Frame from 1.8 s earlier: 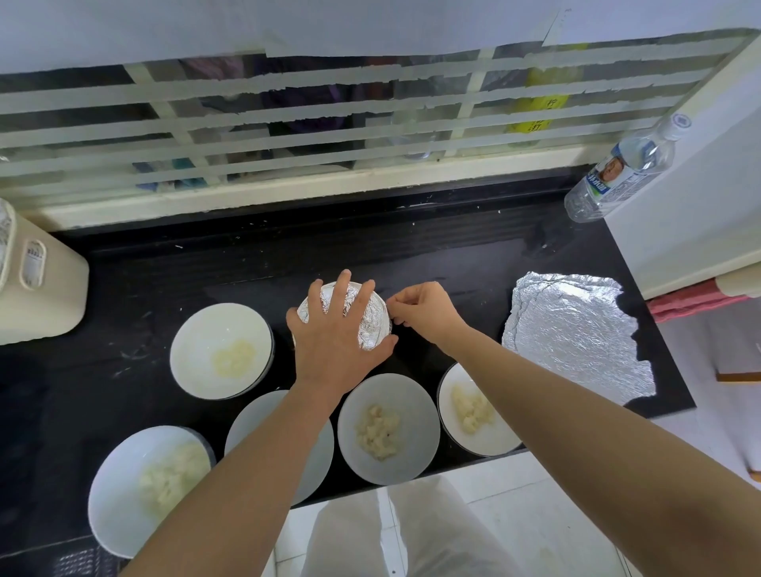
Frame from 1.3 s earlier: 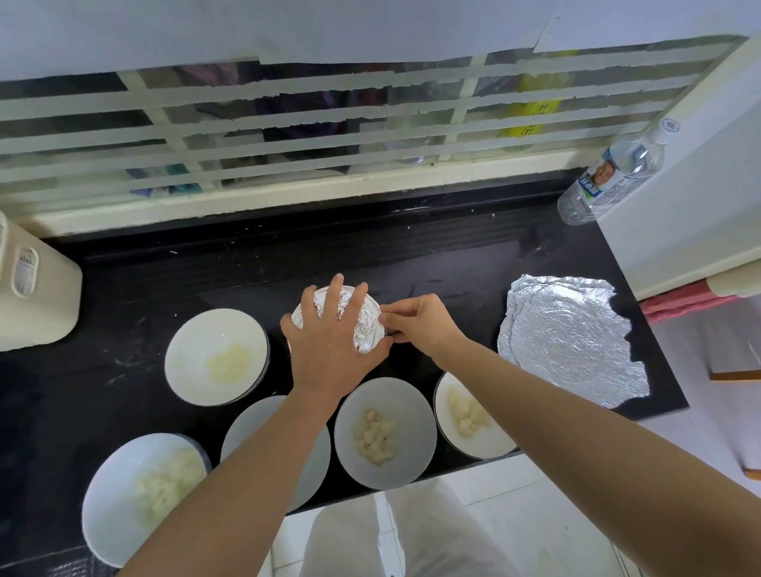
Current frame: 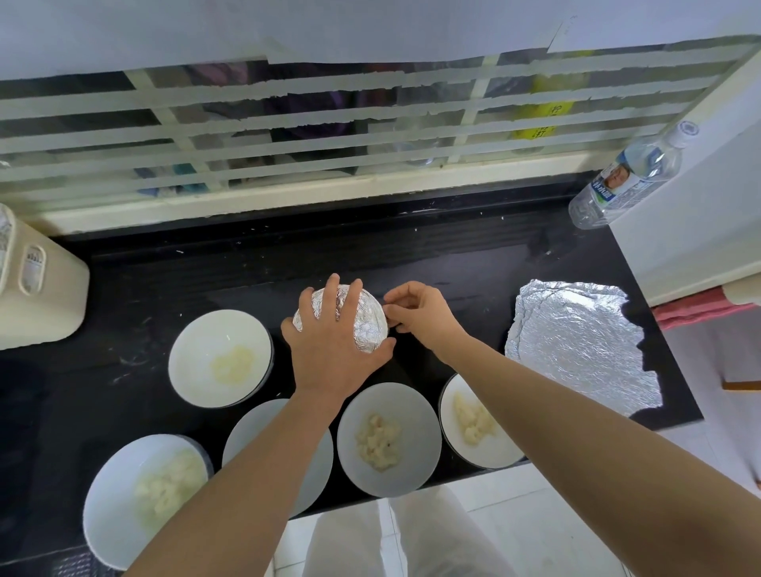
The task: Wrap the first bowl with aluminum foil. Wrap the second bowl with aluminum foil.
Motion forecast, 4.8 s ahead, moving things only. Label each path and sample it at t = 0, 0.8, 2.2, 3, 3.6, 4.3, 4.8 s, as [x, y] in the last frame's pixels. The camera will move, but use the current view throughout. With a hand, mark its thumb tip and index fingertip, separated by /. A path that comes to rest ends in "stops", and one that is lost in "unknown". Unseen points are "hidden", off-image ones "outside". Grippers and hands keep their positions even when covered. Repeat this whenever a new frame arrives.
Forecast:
aluminum foil sheet: [579, 343] [579, 343] [579, 343] [579, 343] [581, 335] [459, 297] [276, 313]
left hand: [389, 337]/[351, 286] [387, 325]/[341, 280] [394, 343]/[345, 278] [433, 340]/[438, 330] [503, 347]/[505, 334] [395, 306]/[387, 308] [220, 353]/[239, 350]
right hand: [384, 308]/[385, 305] [383, 317]/[374, 298] [378, 316]/[375, 316] [514, 340]/[508, 332] [550, 350]/[553, 341] [512, 295]/[491, 263] [299, 304]/[288, 272]

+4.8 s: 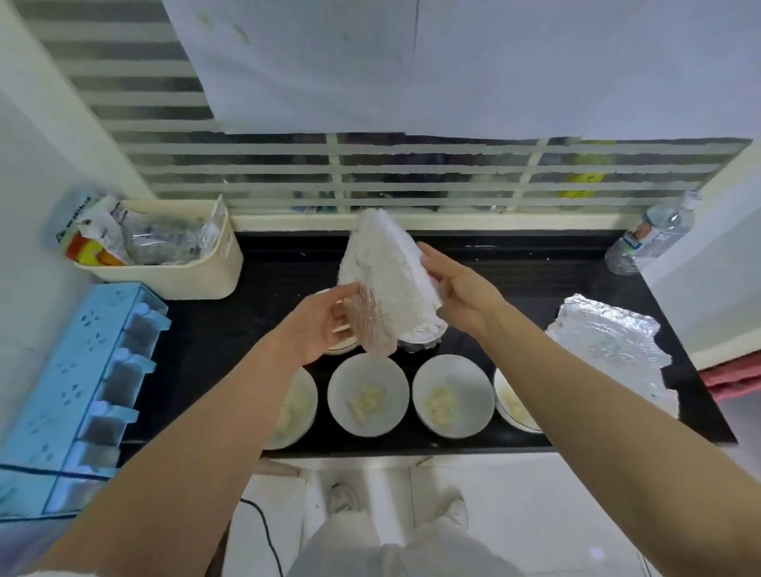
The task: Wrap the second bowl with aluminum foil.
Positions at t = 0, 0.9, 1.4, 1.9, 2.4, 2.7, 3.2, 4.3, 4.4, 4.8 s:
aluminum foil sheet: [388, 281] [312, 310] [290, 312] [302, 314] [293, 315] [298, 313] [309, 308] [319, 309] stops
white bowl with food pieces: [339, 340] [339, 340] [339, 340] [339, 340] [339, 340] [307, 324] [318, 319] [327, 321] stops
left hand: [361, 289]/[366, 295] [286, 312]/[287, 316] [268, 321]/[263, 328] [276, 317]/[228, 301] [290, 333]/[257, 296] [305, 337]/[273, 288] [316, 339]/[274, 283] [325, 341]/[291, 274] stops
right hand: [418, 260]/[407, 248] [354, 300]/[361, 311] [327, 303]/[336, 312] [324, 313]/[347, 279] [306, 330]/[305, 285] [303, 339]/[305, 283] [313, 336]/[320, 274] [319, 335]/[324, 269] [317, 337]/[325, 263] [312, 345]/[322, 269]

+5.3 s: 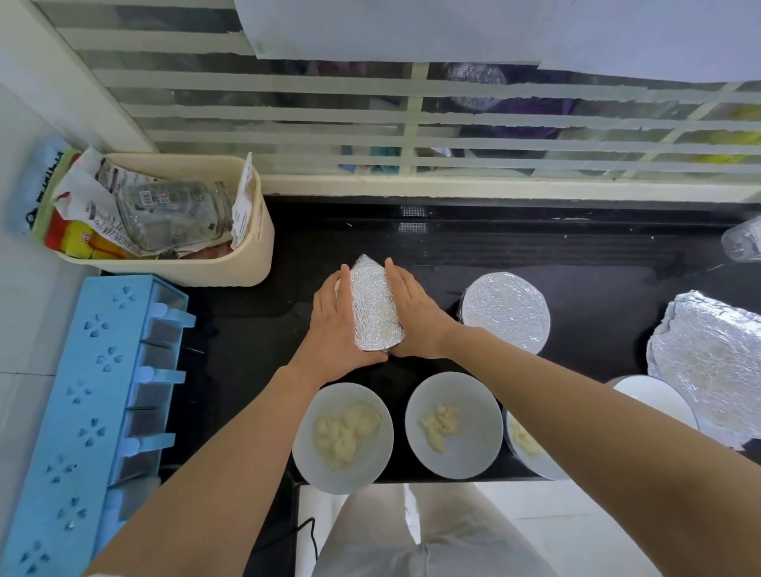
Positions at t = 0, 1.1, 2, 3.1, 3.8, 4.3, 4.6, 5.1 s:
left hand: [394, 356]/[344, 266] [399, 355]/[351, 269] [390, 356]/[350, 264] [384, 368]/[342, 271] [401, 358]/[348, 268] [396, 358]/[342, 272] [395, 358]/[342, 273] [424, 330]/[368, 262]
right hand: [383, 356]/[390, 260] [394, 353]/[357, 256] [380, 360]/[371, 258] [379, 361]/[372, 259] [398, 356]/[353, 257] [400, 356]/[360, 258] [396, 355]/[358, 260] [409, 280]/[407, 237]

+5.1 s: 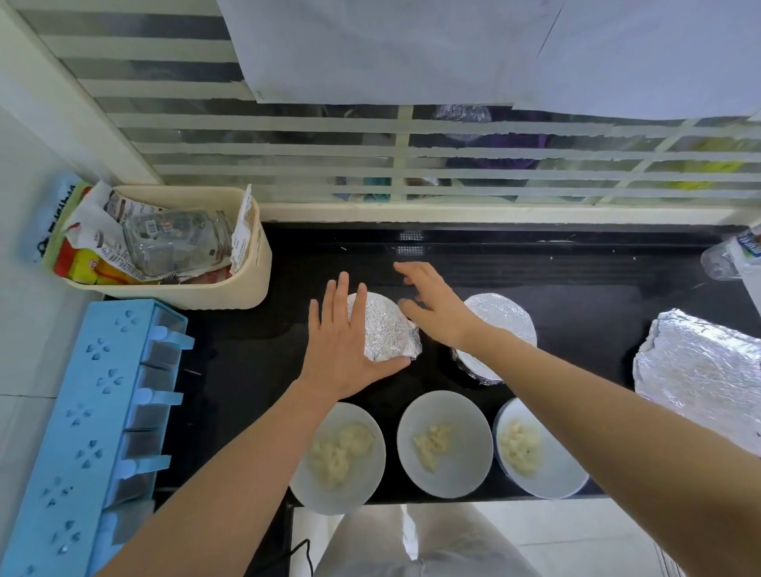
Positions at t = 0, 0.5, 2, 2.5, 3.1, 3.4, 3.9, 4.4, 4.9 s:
aluminum foil sheet: [373, 330] [368, 332] [348, 331] [348, 332] [345, 334] stops
white bowl with food pieces: [371, 332] [366, 336] [346, 334] [346, 335] [342, 338] stops
left hand: [413, 350]/[360, 285] [400, 368]/[368, 297] [388, 348]/[338, 298] [389, 346]/[336, 297] [401, 343]/[337, 288] [383, 355]/[342, 298] [381, 358]/[346, 300] stops
right hand: [399, 301]/[397, 261] [412, 329]/[402, 308] [391, 348]/[381, 342] [398, 359]/[384, 345] [407, 347]/[398, 338] [396, 342]/[386, 322] [390, 345]/[381, 340] [392, 348]/[381, 349] [387, 341]/[381, 351]

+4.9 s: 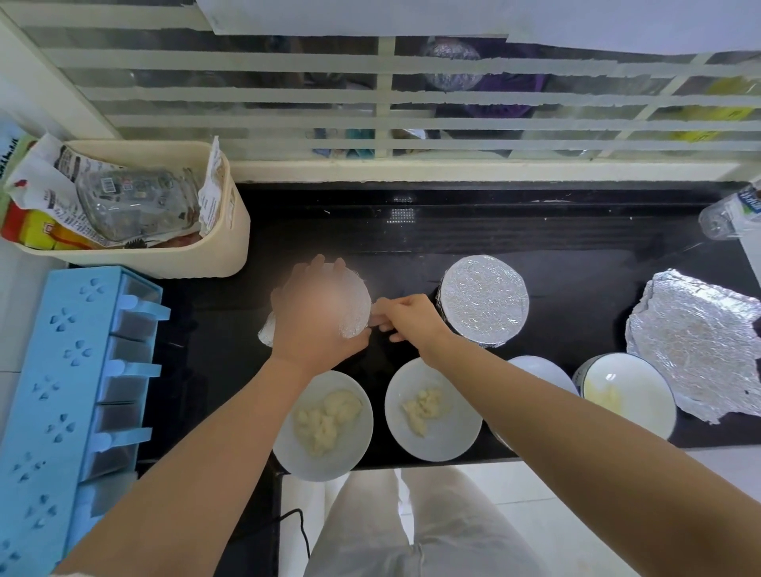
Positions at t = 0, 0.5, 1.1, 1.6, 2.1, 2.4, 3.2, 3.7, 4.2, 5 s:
aluminum foil sheet: [327, 305] [319, 302] [322, 301] [322, 302] [318, 302] [310, 305] [310, 306] [312, 306] [312, 306] [301, 300]
white bowl with food pieces: [326, 307] [318, 305] [320, 305] [320, 306] [316, 306] [308, 309] [310, 310] [310, 309] [310, 310] [299, 304]
left hand: [367, 328]/[335, 266] [372, 322]/[323, 253] [366, 320]/[319, 265] [364, 316]/[320, 266] [353, 327]/[326, 268] [344, 340]/[330, 273] [346, 334]/[324, 274] [348, 334]/[323, 274] [347, 335]/[322, 275] [355, 315]/[297, 265]
right hand: [374, 306]/[368, 317] [377, 321]/[366, 327] [370, 312]/[364, 307] [372, 314]/[362, 313] [371, 314]/[368, 300] [356, 330]/[356, 316] [359, 321]/[364, 324] [363, 329]/[349, 335] [365, 329]/[347, 319] [367, 333]/[345, 334]

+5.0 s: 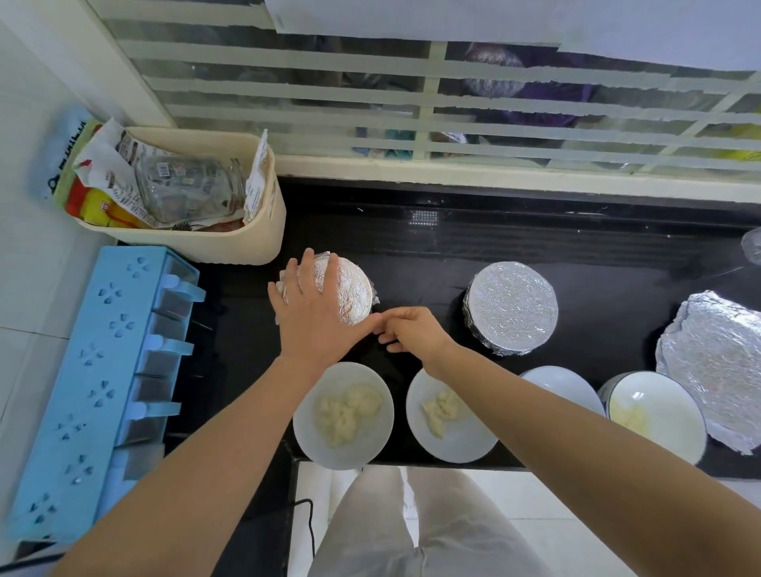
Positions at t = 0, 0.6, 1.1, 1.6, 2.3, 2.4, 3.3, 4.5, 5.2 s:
left hand: [383, 311]/[329, 258] [369, 315]/[330, 261] [364, 326]/[329, 261] [364, 325]/[329, 263] [360, 327]/[333, 264] [356, 334]/[336, 262] [362, 314]/[312, 259] [363, 316]/[317, 256] [384, 322]/[338, 263]
right hand: [392, 330]/[371, 329] [377, 310]/[371, 292] [377, 304]/[375, 301] [379, 304]/[374, 305] [364, 295]/[369, 309] [360, 303]/[364, 315] [371, 309]/[365, 279] [371, 302]/[367, 305] [393, 315]/[381, 311]

